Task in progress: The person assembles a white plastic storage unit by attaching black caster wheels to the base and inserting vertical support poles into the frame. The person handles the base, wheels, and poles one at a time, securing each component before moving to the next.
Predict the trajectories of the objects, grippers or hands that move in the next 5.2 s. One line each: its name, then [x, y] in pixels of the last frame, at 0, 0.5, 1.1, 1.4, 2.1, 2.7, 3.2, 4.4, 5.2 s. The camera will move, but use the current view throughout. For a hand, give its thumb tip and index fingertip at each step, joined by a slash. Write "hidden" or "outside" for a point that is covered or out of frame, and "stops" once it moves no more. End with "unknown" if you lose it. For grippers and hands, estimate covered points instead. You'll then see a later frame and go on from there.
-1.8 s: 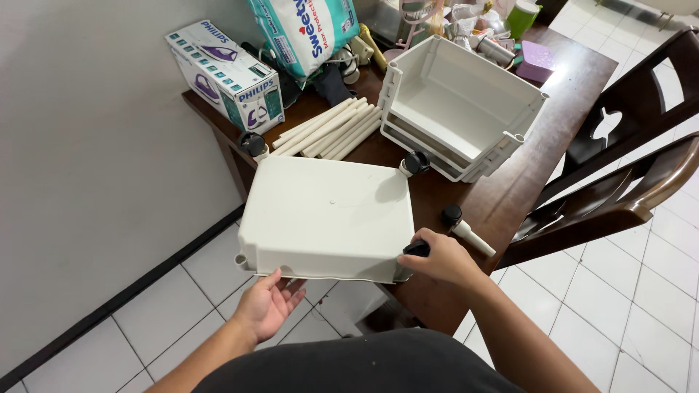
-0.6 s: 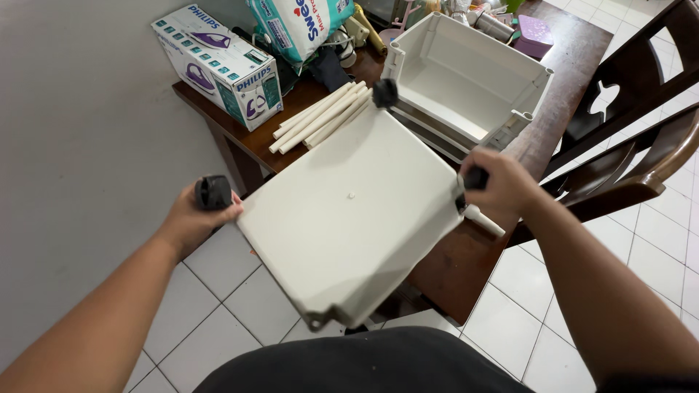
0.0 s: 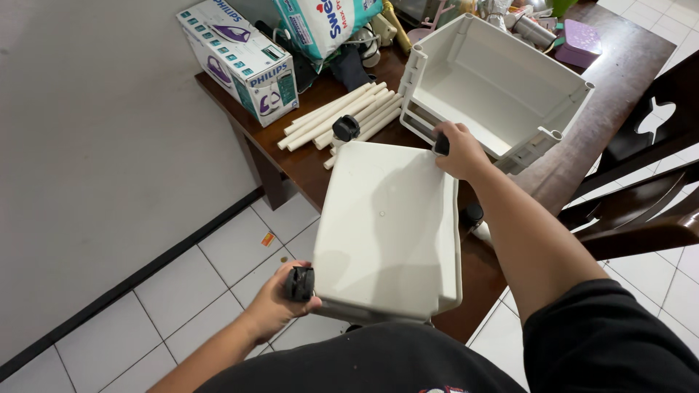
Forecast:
white plastic base tray: [387, 227] [396, 217] [404, 208] [402, 211] [404, 215] [401, 202] [400, 214] [435, 202] [440, 191]
black caster wheel with white stem: [476, 223] [474, 225] [503, 257] [473, 276] [473, 273] [468, 279] [465, 284] [330, 210] [341, 189]
left hand: [320, 299]/[315, 268] [332, 269]/[324, 262] [341, 249]/[335, 217] [349, 248]/[345, 227] [355, 256]/[345, 238] [356, 258]/[347, 239] [354, 258]/[343, 239] [325, 206]/[324, 184] [342, 159]/[344, 148]
right hand: [442, 162]/[437, 134] [472, 236]/[477, 206] [475, 268]/[499, 232] [448, 281]/[473, 254] [450, 252]/[466, 251] [458, 243]/[461, 249] [477, 231]/[474, 235] [442, 263]/[438, 266] [456, 239]/[444, 218]

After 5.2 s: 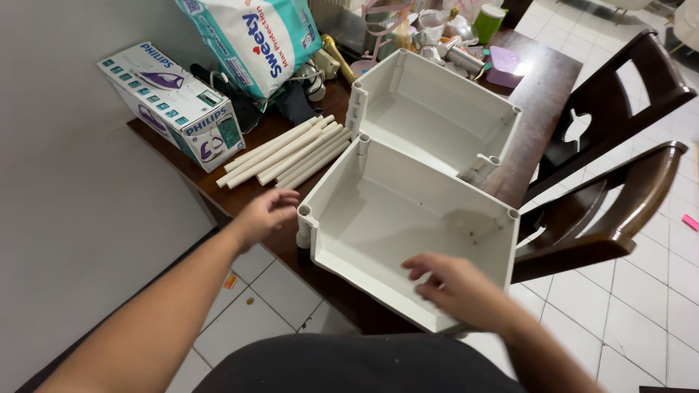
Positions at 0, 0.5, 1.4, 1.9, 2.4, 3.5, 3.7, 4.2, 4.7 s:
white support pole: hidden hidden [271, 130] [279, 55] [388, 109] [386, 119] [368, 59] [375, 66] [377, 66]
white support pole: hidden hidden [282, 139] [409, 122] [476, 186] [514, 197] [629, 181] [598, 169] [603, 169]
left hand: [295, 212]/[297, 198] [259, 186]/[263, 170] [240, 167]/[247, 157] [278, 97]/[298, 90] [370, 158]/[382, 147] [376, 140]/[391, 148] [368, 109]/[378, 106] [367, 114]/[373, 107] [366, 119]/[372, 113]
right hand: [418, 290]/[405, 265] [312, 166]/[307, 160] [289, 145]/[283, 138] [470, 89]/[460, 94] [551, 167]/[542, 169] [541, 184]/[519, 189] [573, 178]/[602, 179] [554, 182]/[584, 178] [559, 184]/[585, 177]

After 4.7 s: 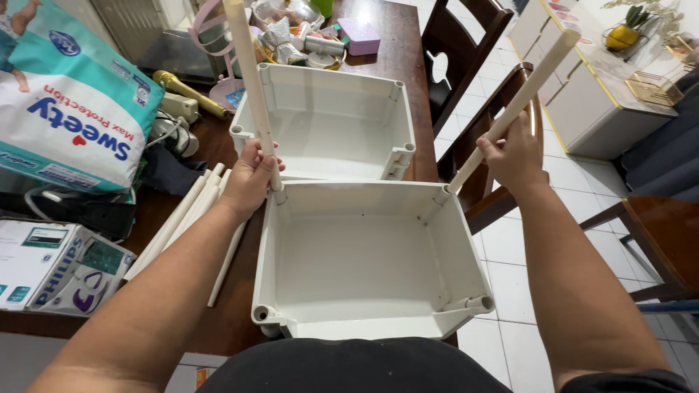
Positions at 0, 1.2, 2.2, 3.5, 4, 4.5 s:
white support pole: [511, 112] [500, 124] [477, 155] [481, 124] [484, 126] [472, 143]
left hand: [275, 158]/[276, 147] [275, 162]/[275, 155] [559, 48]/[546, 75] [425, 202]/[412, 201] [427, 200]/[419, 198] [317, 179]/[307, 180]
right hand: [482, 140]/[500, 125] [469, 148]/[496, 125] [450, 136]/[450, 149] [442, 150]/[446, 162] [450, 145]/[451, 164] [472, 132]/[497, 121]

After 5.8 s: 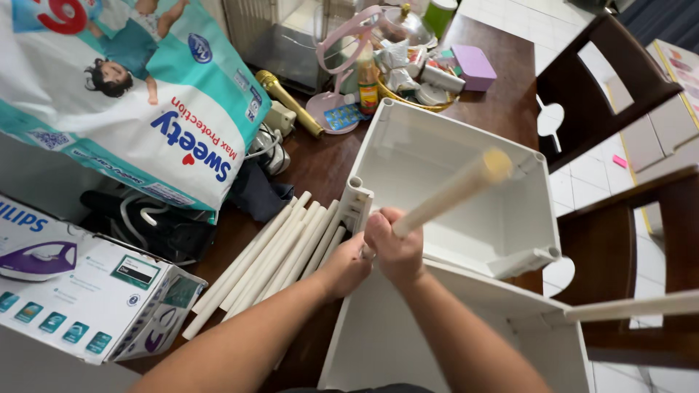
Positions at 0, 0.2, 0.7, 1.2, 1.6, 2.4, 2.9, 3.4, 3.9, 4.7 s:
white support pole: [431, 207] [415, 196] [413, 192] [399, 222] stops
white support pole: hidden hidden hidden hidden [274, 258] [358, 187] [422, 327] [329, 333] [344, 326] [352, 341]
left hand: [376, 249]/[386, 238] [381, 258]/[389, 234] [368, 265]/[378, 245] [265, 300]/[266, 286] [222, 343]/[227, 332] [240, 366]/[248, 334] outside/[355, 389] outside outside outside
right hand: [375, 216]/[378, 240] [375, 206]/[379, 233] [368, 206]/[371, 229] [354, 281]/[352, 284] [251, 301]/[252, 297] [296, 250]/[303, 242] outside outside outside outside

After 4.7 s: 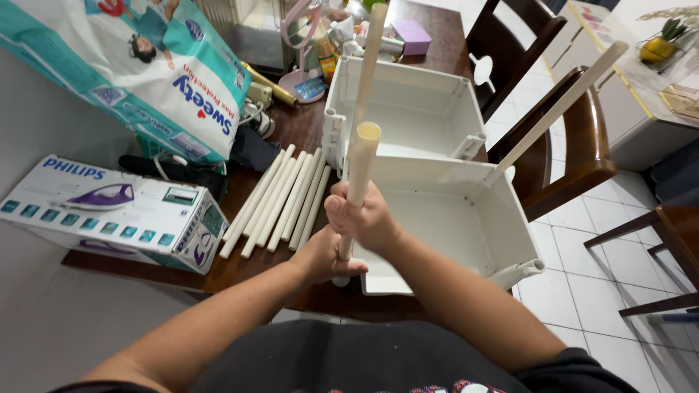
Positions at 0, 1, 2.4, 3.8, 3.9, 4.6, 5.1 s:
white support pole: [356, 193] [337, 197] [344, 194] [367, 195] stops
white support pole: hidden hidden hidden [257, 199] [255, 196] [265, 130] [576, 130]
left hand: [366, 272]/[355, 237] [359, 266]/[345, 248] [359, 262]/[356, 236] [211, 283]/[219, 276] [215, 280]/[223, 273] [262, 224]/[267, 219] [260, 137]/[259, 126]
right hand: [329, 197]/[352, 213] [309, 203]/[327, 212] [323, 190]/[332, 210] [243, 232]/[237, 224] [244, 227]/[235, 218] [256, 132]/[269, 115] outside

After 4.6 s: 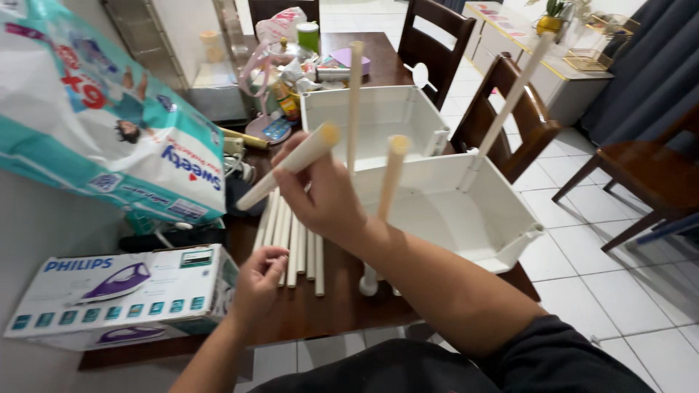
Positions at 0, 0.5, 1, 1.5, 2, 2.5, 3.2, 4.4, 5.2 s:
white support pole: [286, 168] [483, 94] [575, 121] [538, 151] [530, 156] [531, 160] [541, 160] [533, 160] [567, 156]
left hand: [283, 261]/[286, 255] [282, 175]/[279, 166] [526, 208]/[520, 189] [515, 234]/[510, 223] [519, 233]/[510, 227] [516, 239]/[510, 232] [516, 238]/[509, 231] [517, 238]/[507, 211] [365, 289]/[355, 274]
right hand: [279, 172]/[287, 154] [667, 35]/[651, 22] [629, 97]/[626, 93] [567, 129]/[565, 134] [554, 139]/[550, 144] [540, 160]/[542, 169] [558, 170]/[554, 178] [535, 156]/[538, 174] [498, 251]/[490, 241]

